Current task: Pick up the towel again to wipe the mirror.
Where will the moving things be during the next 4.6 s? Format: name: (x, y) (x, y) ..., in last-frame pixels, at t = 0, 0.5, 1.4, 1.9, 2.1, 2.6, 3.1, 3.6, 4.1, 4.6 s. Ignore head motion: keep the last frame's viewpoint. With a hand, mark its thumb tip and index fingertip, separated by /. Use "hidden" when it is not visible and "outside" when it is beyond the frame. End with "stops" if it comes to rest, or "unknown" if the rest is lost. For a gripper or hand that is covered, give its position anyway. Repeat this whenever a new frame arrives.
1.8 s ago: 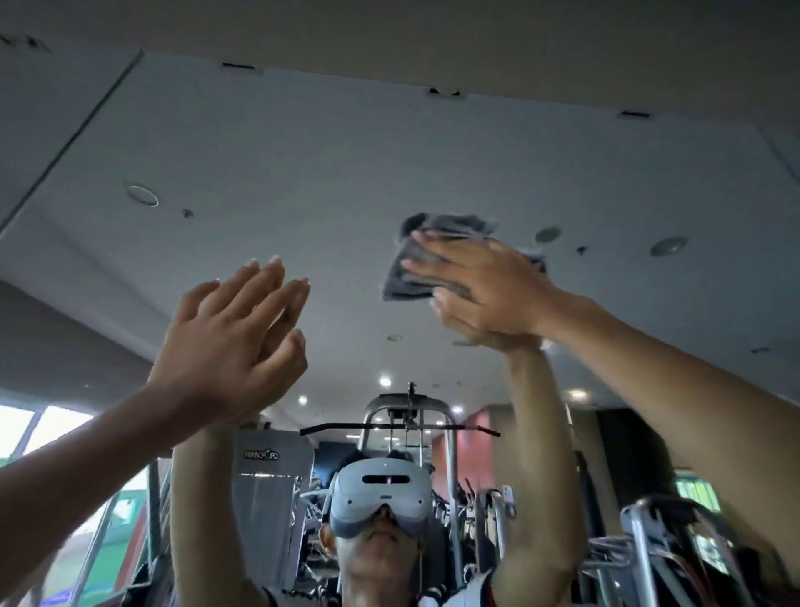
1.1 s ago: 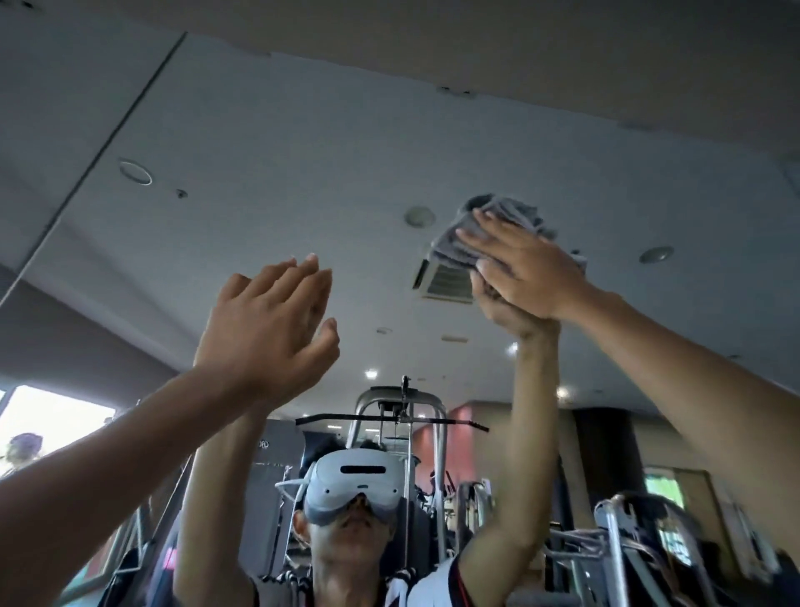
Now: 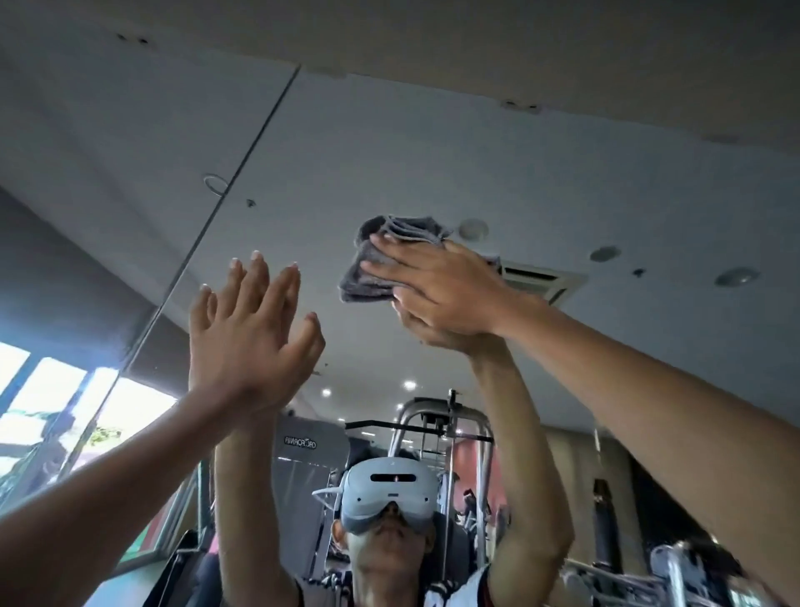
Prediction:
gray towel: (398, 253) (292, 218) (355, 187) (334, 265) (385, 218) (480, 248) (584, 275) (644, 369) (709, 399) (783, 384)
left hand: (310, 314)/(290, 263) (226, 340)/(190, 285) (215, 350)/(180, 294) (192, 388)/(149, 332) (185, 400)/(155, 345) (233, 429)/(179, 372) (393, 426)/(339, 374) (518, 419)/(454, 368) (627, 448)/(573, 399) (706, 458)/(650, 410)
right hand: (393, 283)/(362, 254) (275, 245)/(249, 218) (333, 202)/(324, 174) (329, 296)/(290, 276) (347, 238)/(346, 198) (456, 269)/(441, 232) (571, 307)/(534, 269) (661, 408)/(604, 379) (712, 446)/(665, 398) (772, 437)/(731, 381)

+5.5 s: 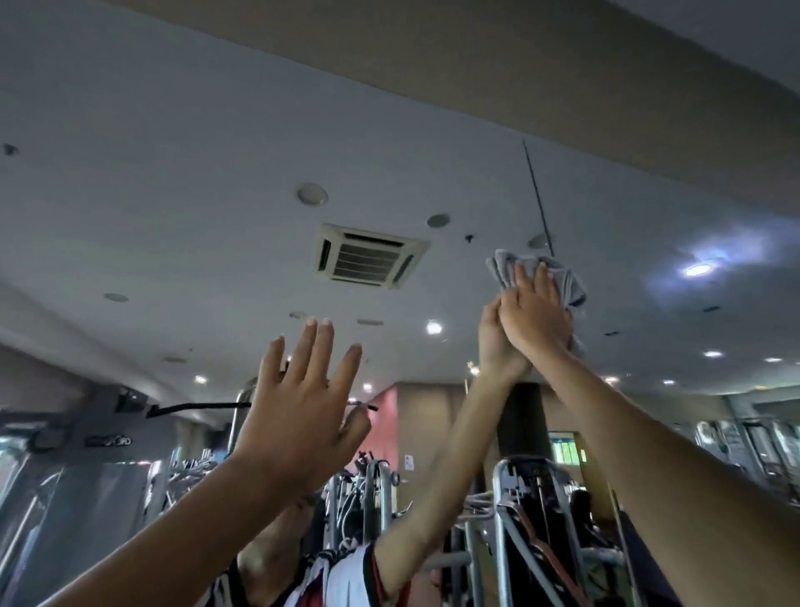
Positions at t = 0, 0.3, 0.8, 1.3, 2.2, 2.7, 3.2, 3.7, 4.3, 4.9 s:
gray towel: (540, 283) (451, 322) (462, 312) (483, 321) (410, 343) (207, 377) outside outside outside outside
left hand: (356, 404)/(336, 355) (378, 392)/(358, 340) (381, 398)/(356, 348) (338, 437)/(339, 382) (100, 458)/(128, 386) outside outside outside outside outside
right hand: (514, 289)/(527, 261) (436, 354)/(417, 316) (443, 338)/(440, 301) (450, 332)/(460, 296) (381, 363)/(391, 323) (184, 425)/(180, 371) outside outside outside outside

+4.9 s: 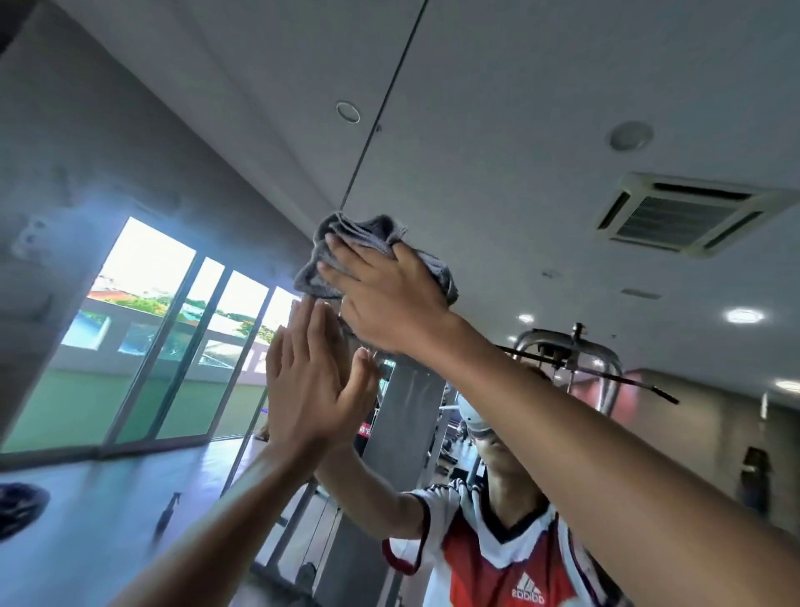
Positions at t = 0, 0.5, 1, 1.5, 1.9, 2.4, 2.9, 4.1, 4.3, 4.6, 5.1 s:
gray towel: (365, 259) (383, 224) (439, 219) (531, 235) (627, 395) (799, 420) outside outside outside outside outside
left hand: (358, 349)/(317, 302) (344, 385)/(296, 337) (337, 387)/(298, 342) (403, 410)/(364, 354) (509, 437)/(458, 375) (621, 439)/(566, 373) outside/(763, 408) outside outside outside outside
right hand: (343, 295)/(322, 256) (347, 249)/(341, 204) (404, 241)/(403, 193) (507, 278)/(476, 240) (631, 457)/(570, 409) (774, 489)/(703, 420) outside outside outside outside outside

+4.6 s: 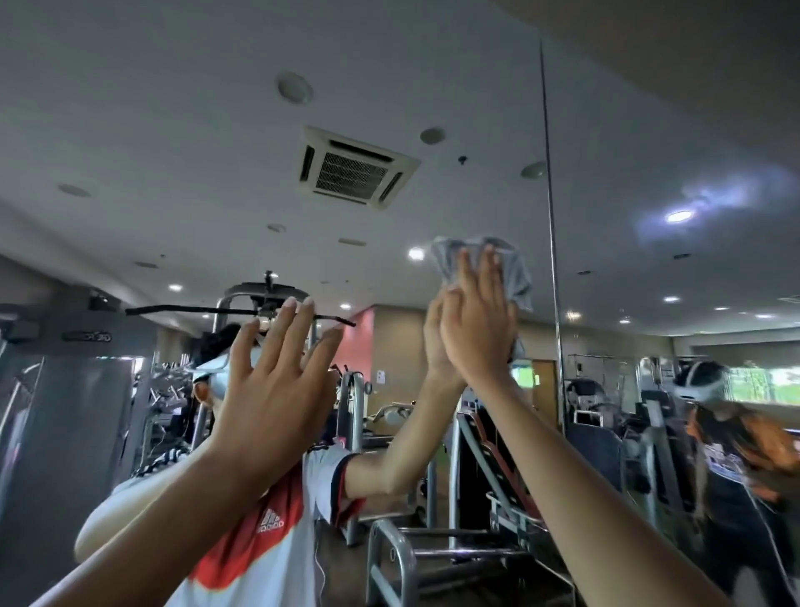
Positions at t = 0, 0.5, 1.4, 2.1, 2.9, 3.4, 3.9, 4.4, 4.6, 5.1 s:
gray towel: (484, 275) (547, 308) (481, 431) (503, 438) (414, 379) (384, 383) (340, 442) (249, 494) (251, 397) (232, 426)
left hand: (323, 373)/(321, 331) (364, 377)/(339, 326) (359, 435)/(347, 387) (300, 476)/(301, 421) (200, 494)/(208, 431) (101, 499)/(107, 429) (23, 510)/(37, 435) outside outside outside
right hand: (457, 284)/(469, 247) (521, 317)/(536, 287) (474, 465)/(467, 423) (495, 460)/(492, 418) (375, 388)/(404, 350) (348, 398)/(379, 358) (303, 462)/(336, 412) (206, 531)/(231, 466) (196, 415)/(242, 365) (186, 445)/(233, 389)

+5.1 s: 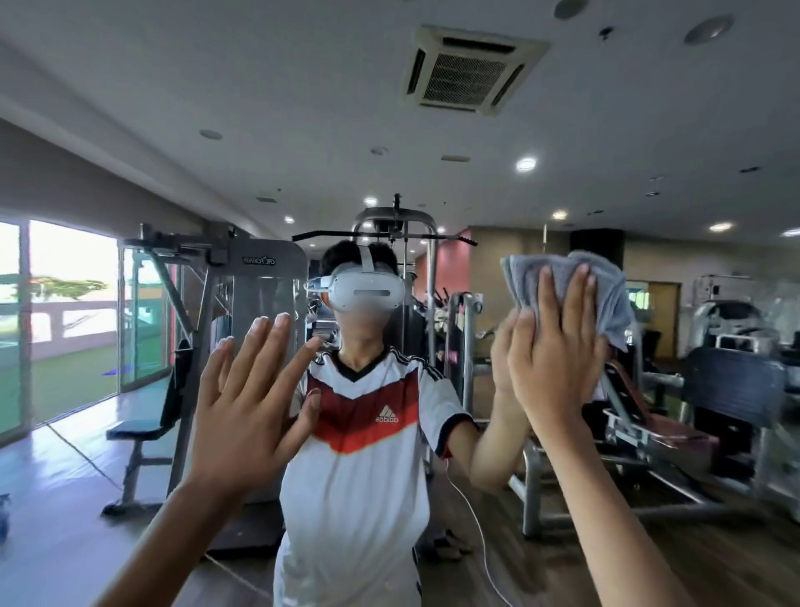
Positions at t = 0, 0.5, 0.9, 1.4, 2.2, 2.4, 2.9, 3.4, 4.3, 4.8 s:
gray towel: (569, 295) (470, 327) (355, 279) (281, 253) (67, 368) (64, 298) (21, 418) (22, 440) (249, 362) (347, 417)
left hand: (311, 388)/(307, 334) (297, 394)/(295, 344) (235, 398)/(229, 342) (168, 409)/(155, 353) outside outside outside outside (95, 496)/(33, 468) (202, 483)/(153, 443)
right hand: (535, 308)/(558, 269) (444, 354)/(445, 309) (328, 317)/(328, 269) (251, 297)/(248, 245) (71, 424)/(6, 411) (87, 344)/(44, 334) (8, 476)/outside outside (226, 396)/(208, 350) (332, 456)/(312, 415)

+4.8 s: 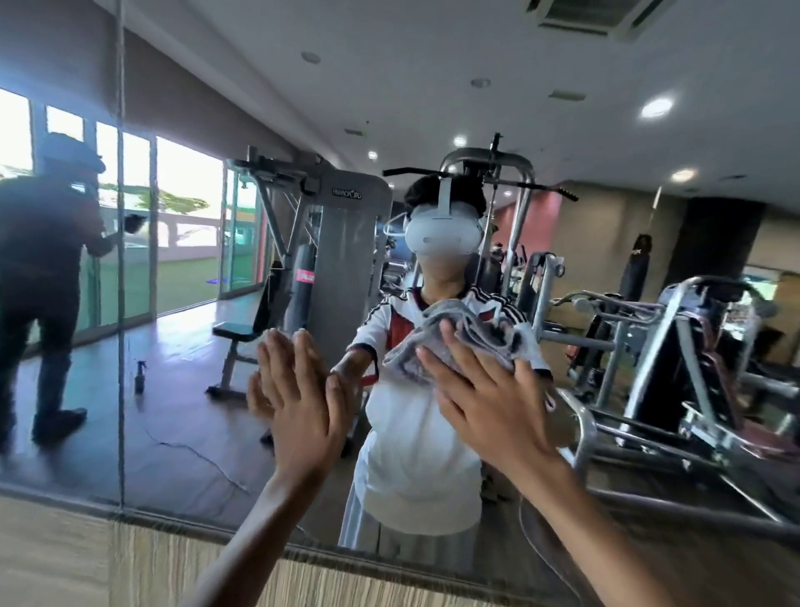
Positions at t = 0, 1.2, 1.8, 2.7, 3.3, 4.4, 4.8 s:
gray towel: (456, 342) (739, 379) outside outside outside outside outside
left hand: (325, 373)/(288, 332) (540, 390)/(501, 342) (641, 430)/(616, 375) (764, 419)/(756, 366) (775, 452)/(785, 408) (750, 507)/(762, 463) (694, 515)/(692, 466)
right hand: (437, 374)/(424, 334) (698, 399)/(715, 354) outside outside outside (796, 518)/outside outside

